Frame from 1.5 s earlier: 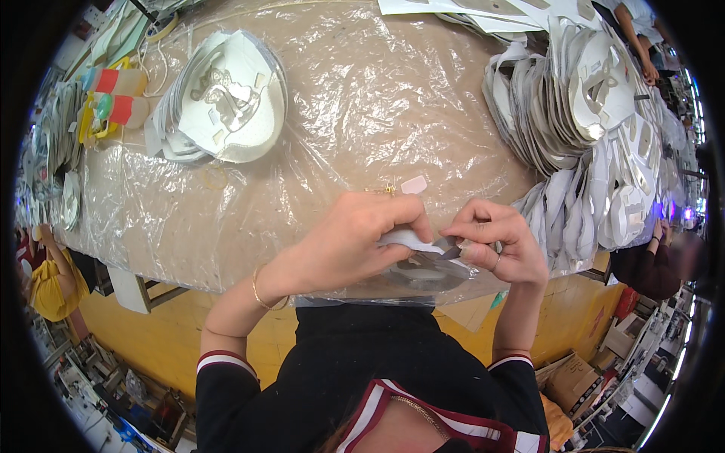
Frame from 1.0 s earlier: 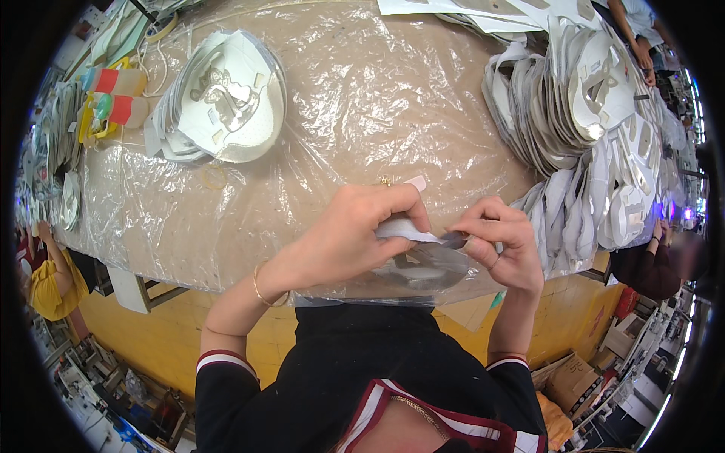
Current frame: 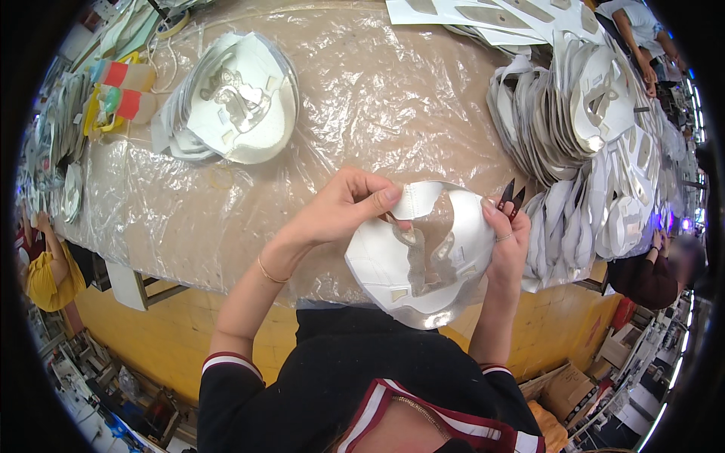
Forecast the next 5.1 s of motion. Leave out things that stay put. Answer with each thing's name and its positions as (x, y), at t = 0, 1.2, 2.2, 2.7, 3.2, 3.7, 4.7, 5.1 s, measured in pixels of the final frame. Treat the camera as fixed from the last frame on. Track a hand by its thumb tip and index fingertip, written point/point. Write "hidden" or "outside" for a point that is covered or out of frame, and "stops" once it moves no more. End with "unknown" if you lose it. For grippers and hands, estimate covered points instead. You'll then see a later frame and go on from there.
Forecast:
thread snips with red handle: (509, 203) (447, 217) (487, 193) (489, 185) (610, 275) hidden hidden (589, 257)
white and silver shoe upper: (421, 251) (398, 253) (415, 241) (408, 218) (532, 179) (626, 224) (614, 209) (625, 228)
left hand: (400, 194)/(408, 213) (424, 232)/(416, 237) (401, 189)/(418, 176) (387, 179)/(399, 171) (346, 141)/(375, 137) (344, 198)/(350, 193) (331, 186)/(335, 178) (338, 191)/(342, 184)
right hand: (486, 207)/(477, 204) (446, 233)/(449, 199) (459, 197)/(457, 198) (456, 204)/(473, 169) (598, 245)/(602, 239) (673, 235)/(667, 232) (632, 232)/(646, 211) (590, 254)/(608, 245)

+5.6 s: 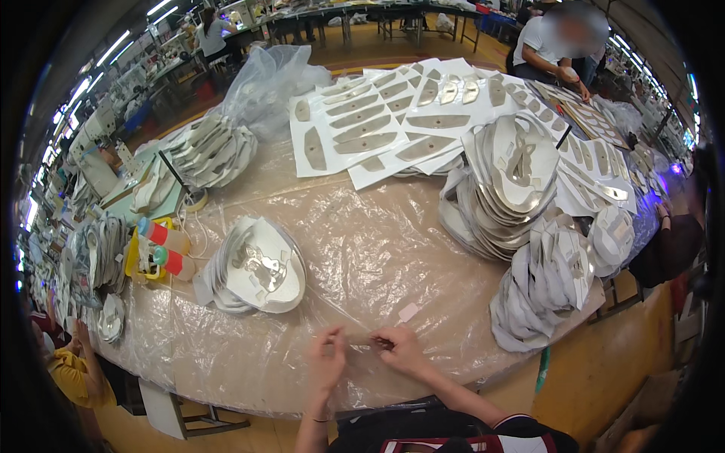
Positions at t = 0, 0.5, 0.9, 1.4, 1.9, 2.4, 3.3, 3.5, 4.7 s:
thread snips with red handle: (379, 342) (390, 336) (417, 309) (421, 298) (364, 280) (456, 233) (435, 308) (449, 333) (417, 362)
white and silver shoe upper: (265, 267) (265, 267) (261, 260) (282, 272) (282, 276) (213, 306) (359, 319) (369, 365) (370, 389)
white and silver shoe upper: hidden hidden hidden hidden hidden (374, 217) (349, 229) stops
left hand: (339, 335)/(339, 327) (296, 303)/(271, 284) (286, 295)/(281, 288) (346, 297)/(319, 276) (311, 301)/(314, 288) (158, 380)/(154, 349) (322, 315)/(294, 287) (344, 329)/(327, 283) (394, 378)/(399, 368)
right hand: (373, 340)/(370, 333) (375, 336)/(371, 338) (402, 313)/(396, 321) (409, 303)/(400, 303) (348, 290)/(349, 279) (438, 233)/(436, 228) (414, 317)/(412, 310) (424, 340)/(420, 334) (422, 368)/(404, 355)

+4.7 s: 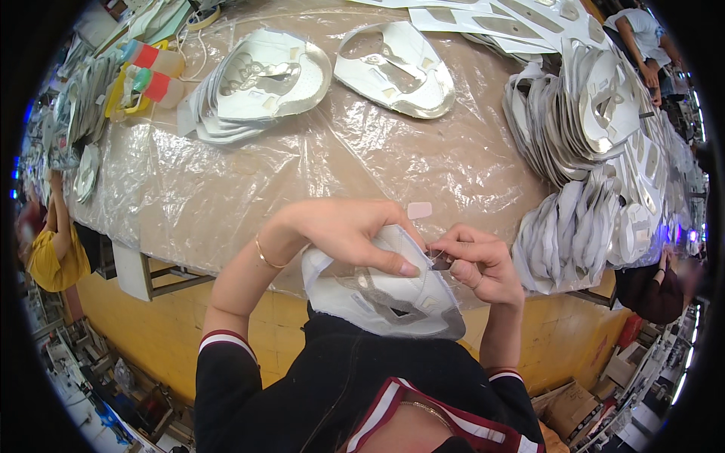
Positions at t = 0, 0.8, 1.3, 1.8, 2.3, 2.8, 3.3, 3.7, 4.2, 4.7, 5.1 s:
thread snips with red handle: (442, 260) (448, 254) (446, 255) (449, 248) (450, 238) (450, 217) (426, 232) (429, 223) (495, 233) (476, 245) (464, 273)
white and silver shoe upper: (383, 285) (383, 286) (383, 284) (386, 284) (394, 277) (404, 263) (403, 265) (404, 263) (406, 254) (399, 257) (396, 279)
left hand: (414, 275)/(418, 261) (414, 265)/(417, 253) (415, 251)/(421, 247) (422, 220)/(419, 229) (417, 221)/(415, 226) (390, 204)/(399, 224) (400, 219)/(408, 226) (403, 217)/(412, 224) (385, 205)/(396, 213) (359, 178)/(354, 132) (392, 259)/(400, 251)
right hand: (445, 270)/(429, 245) (452, 265)/(446, 239) (453, 265)/(447, 241) (454, 260)/(451, 236) (429, 247)/(432, 224) (440, 232)/(453, 205) (417, 244)/(430, 219) (423, 236)/(432, 214) (463, 226)/(486, 206) (449, 249)/(451, 242) (458, 283)/(441, 262)

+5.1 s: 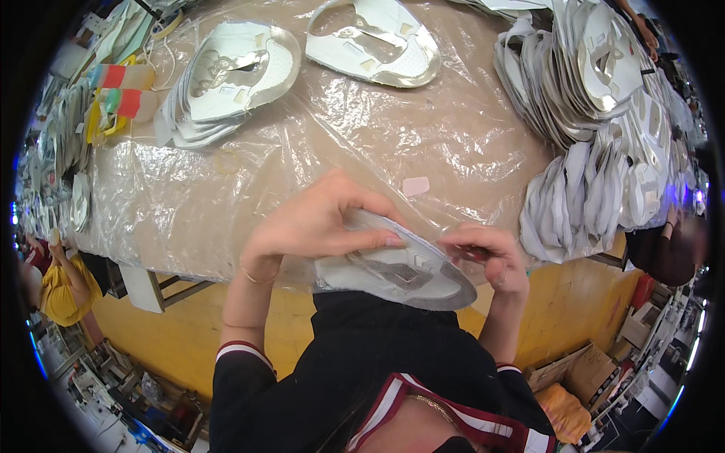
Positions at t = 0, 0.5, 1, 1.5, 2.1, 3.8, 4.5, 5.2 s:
thread snips with red handle: (470, 253) (441, 265) (439, 252) (453, 206) (450, 251) (449, 256) (465, 219) (523, 191)
white and silver shoe upper: (397, 267) (394, 279) (387, 275) (384, 271) (372, 263) (377, 270) (372, 247) (378, 242)
left hand: (390, 246)/(397, 236) (384, 259)/(398, 249) (393, 251)/(396, 234) (403, 241)/(397, 219) (381, 238)/(381, 221) (378, 245)/(380, 226) (381, 199)/(360, 173) (371, 182)/(348, 160)
right hand: (464, 264)/(443, 243) (443, 277)/(422, 248) (441, 260)/(433, 234) (442, 223)/(447, 190) (452, 265)/(444, 232) (450, 263)/(434, 245) (467, 236)/(470, 204) (502, 202)/(515, 174)

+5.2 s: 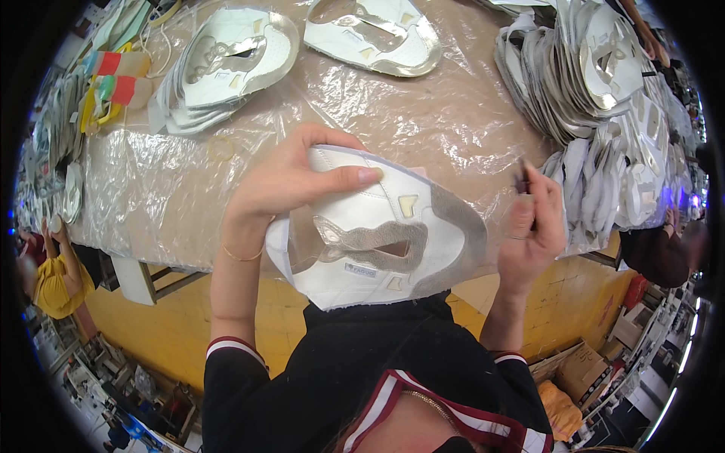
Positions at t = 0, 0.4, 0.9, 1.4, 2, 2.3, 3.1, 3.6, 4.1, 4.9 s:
thread snips with red handle: (522, 183) (516, 192) (477, 181) (486, 217) (478, 181) (475, 191) (465, 219) (453, 237) (459, 246) (454, 241)
white and silver shoe upper: (374, 232) (402, 206) (403, 238) (388, 225) (384, 212) (382, 213) (387, 231) (398, 245) (399, 254) (389, 258)
left hand: (368, 170)/(344, 148) (351, 157)/(348, 149) (444, 187)/(457, 156) (395, 138)/(401, 139) (431, 185)/(421, 158) (415, 175)/(407, 162) (409, 186)/(400, 178) (419, 212)/(414, 199) (421, 218)/(416, 208) (430, 223)/(414, 214)
right hand: (501, 194)/(515, 166) (489, 198)/(487, 199) (457, 191)/(454, 163) (480, 229)/(485, 195) (466, 190)/(464, 174) (462, 194)/(463, 177) (439, 229)/(446, 203) (446, 251)/(446, 220) (448, 255)/(454, 225) (448, 253)/(455, 229)

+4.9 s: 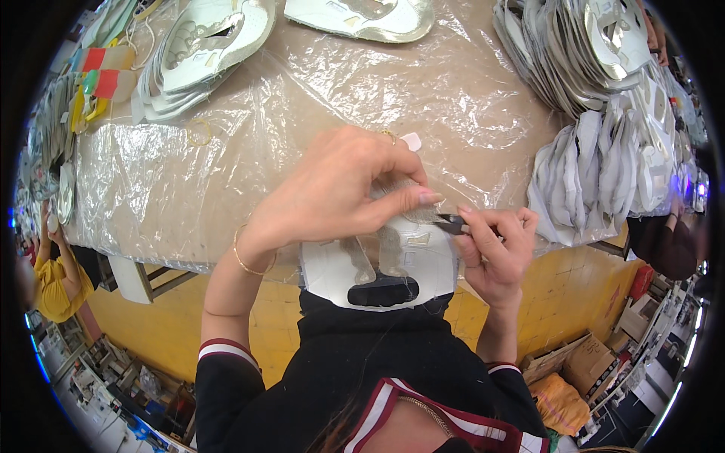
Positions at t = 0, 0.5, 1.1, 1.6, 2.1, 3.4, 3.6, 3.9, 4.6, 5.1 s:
thread snips with red handle: (458, 224) (458, 227) (467, 194) (433, 183) (423, 173) (463, 189) (422, 204) (424, 201) (388, 192) (384, 194)
white and silver shoe upper: (381, 245) (383, 244) (391, 220) (383, 214) (380, 213) (386, 206) (396, 201) (397, 185) (391, 181) (389, 181)
left hand: (428, 201)/(410, 192) (427, 198)/(415, 190) (401, 175)/(388, 157) (391, 159)/(380, 156) (393, 159)/(383, 156) (341, 197)/(328, 164) (343, 181)/(343, 158) (345, 174)/(340, 145) (355, 193)/(351, 187) (364, 201)/(358, 194)
right hand: (451, 238)/(459, 209) (455, 237)/(463, 209) (450, 188)/(459, 174) (432, 198)/(439, 169) (423, 185)/(425, 164) (442, 192)/(456, 166) (413, 218)/(426, 187) (419, 219)/(430, 193) (388, 205)/(394, 181) (386, 207)/(389, 186)

